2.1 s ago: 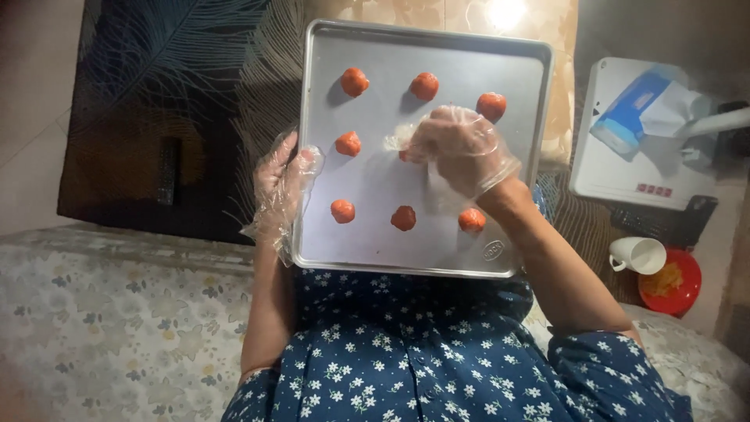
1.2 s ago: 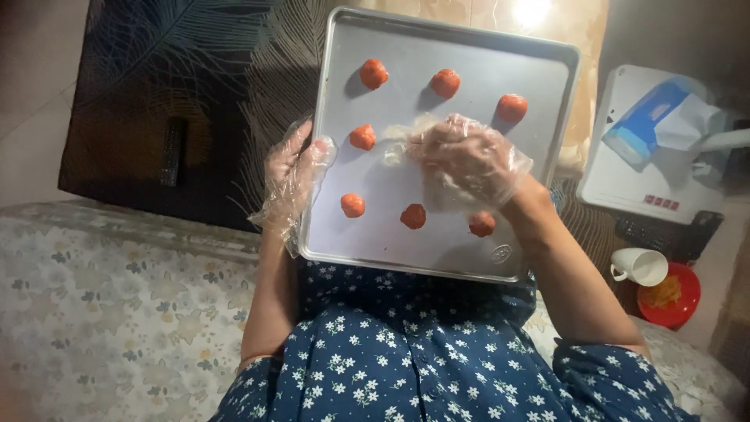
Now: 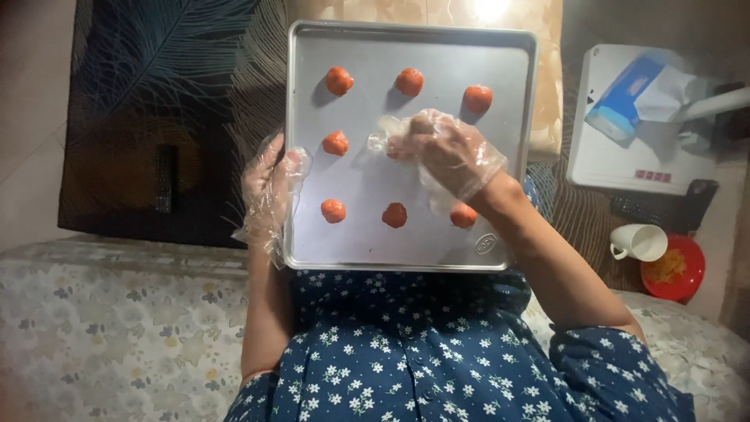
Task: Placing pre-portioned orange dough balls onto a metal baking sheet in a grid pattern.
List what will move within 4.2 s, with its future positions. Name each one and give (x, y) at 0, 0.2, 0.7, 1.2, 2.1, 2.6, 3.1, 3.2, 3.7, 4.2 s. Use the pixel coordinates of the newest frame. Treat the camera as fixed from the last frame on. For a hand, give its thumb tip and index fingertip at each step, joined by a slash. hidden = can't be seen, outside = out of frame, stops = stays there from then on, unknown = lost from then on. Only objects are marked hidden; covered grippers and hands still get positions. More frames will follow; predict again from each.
left hand: (309, 159)/(303, 137) (309, 160)/(304, 137) (308, 158)/(300, 139) (308, 155)/(301, 137) (304, 152)/(302, 135) (303, 152)/(301, 136) (291, 153)/(294, 138) stops
right hand: (417, 139)/(422, 150) (396, 150)/(400, 163) (422, 147)/(403, 142) (404, 146)/(413, 149) (392, 155)/(390, 149) (440, 194)/(425, 161) (431, 92)/(416, 65) (417, 88)/(400, 79) (420, 80)/(406, 79) (429, 93)/(413, 84)

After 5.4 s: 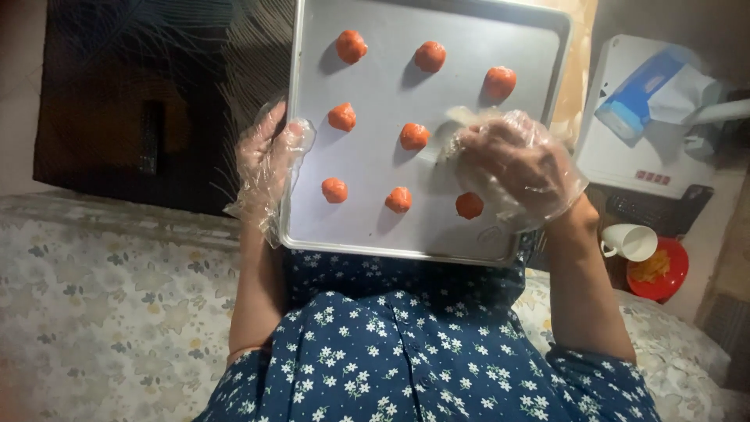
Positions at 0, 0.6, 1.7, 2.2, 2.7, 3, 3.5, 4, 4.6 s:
left hand: (310, 130)/(308, 109) (303, 128)/(310, 107) (306, 129)/(308, 103) (294, 125)/(305, 105) stops
right hand: (476, 186)/(466, 159) (477, 166)/(474, 160) (517, 187)/(513, 136) (436, 81)/(425, 47) (471, 109)/(421, 64) (427, 54)/(446, 62) (423, 48)/(435, 61) (429, 44)/(426, 58) (420, 62)/(428, 60)

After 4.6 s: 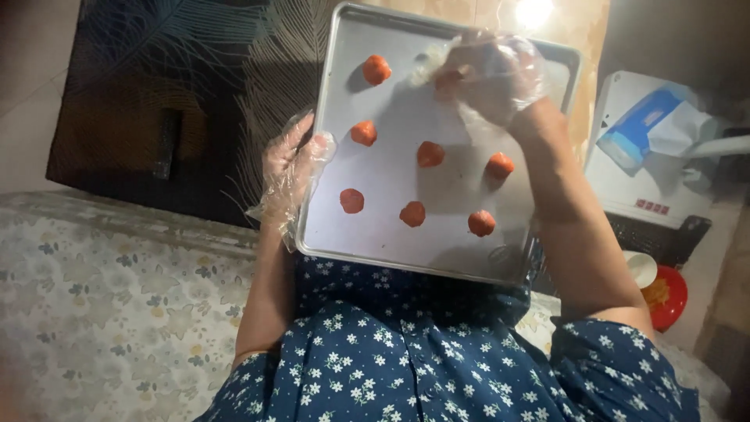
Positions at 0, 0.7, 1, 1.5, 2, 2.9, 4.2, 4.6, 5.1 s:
right hand: (442, 88)/(449, 87) (443, 75)/(439, 80) (457, 98)/(443, 86) (441, 78)/(434, 86) (453, 75)/(458, 73) (451, 82)/(435, 82) (451, 64)/(449, 62) (423, 84)/(427, 69) (399, 61)/(379, 76)

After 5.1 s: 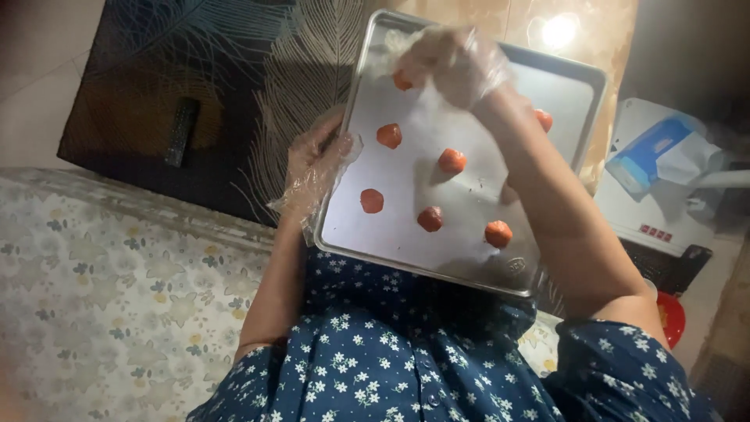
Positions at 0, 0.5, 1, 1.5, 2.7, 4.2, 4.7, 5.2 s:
left hand: (351, 135)/(360, 108) (351, 136)/(359, 108) (351, 137)/(360, 109) (351, 136)/(360, 108) (350, 136)/(357, 107) (344, 139)/(357, 112) (347, 138)/(345, 115) (345, 140)/(342, 114)
right hand: (431, 65)/(410, 79) (416, 70)/(404, 79) (416, 68)/(416, 74) (437, 63)/(414, 44) (404, 63)/(394, 75) (439, 85)/(402, 31) (424, 138)/(395, 111) (386, 128)/(398, 131)

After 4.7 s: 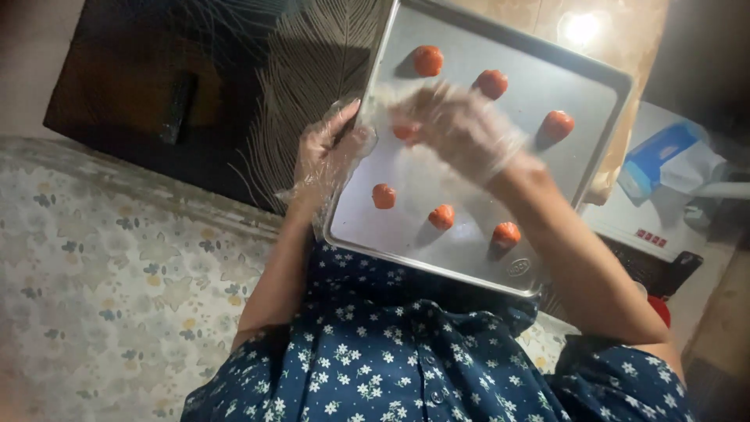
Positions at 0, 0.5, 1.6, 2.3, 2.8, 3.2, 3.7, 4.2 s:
right hand: (440, 134)/(412, 104) (404, 122)/(415, 126) (418, 138)/(412, 130) (416, 135)/(402, 120) (441, 140)/(412, 126) (415, 132)/(416, 142) (420, 127)/(420, 131) (486, 121)/(449, 100)

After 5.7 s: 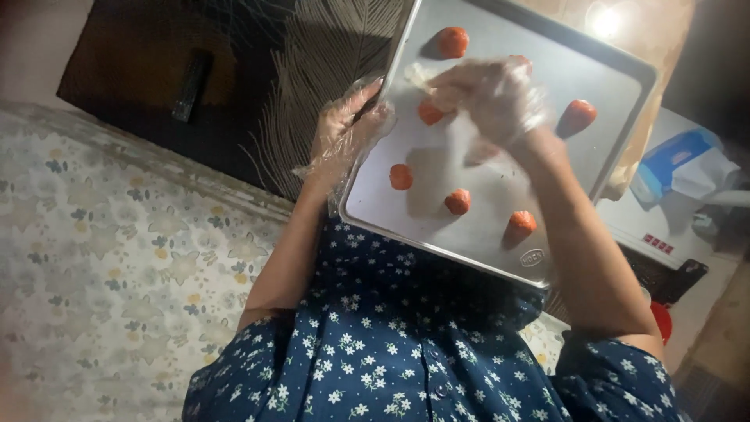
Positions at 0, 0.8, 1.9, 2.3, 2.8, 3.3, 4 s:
orange dough ball: (401, 177) (401, 177) (397, 179) (401, 182) (396, 188) (386, 198) (395, 188)
right hand: (454, 87)/(434, 87) (436, 106)/(432, 129) (424, 198)/(392, 174) (335, 146)/(344, 125) (421, 194)/(409, 183) (408, 187)/(405, 189) (477, 211)/(464, 198)

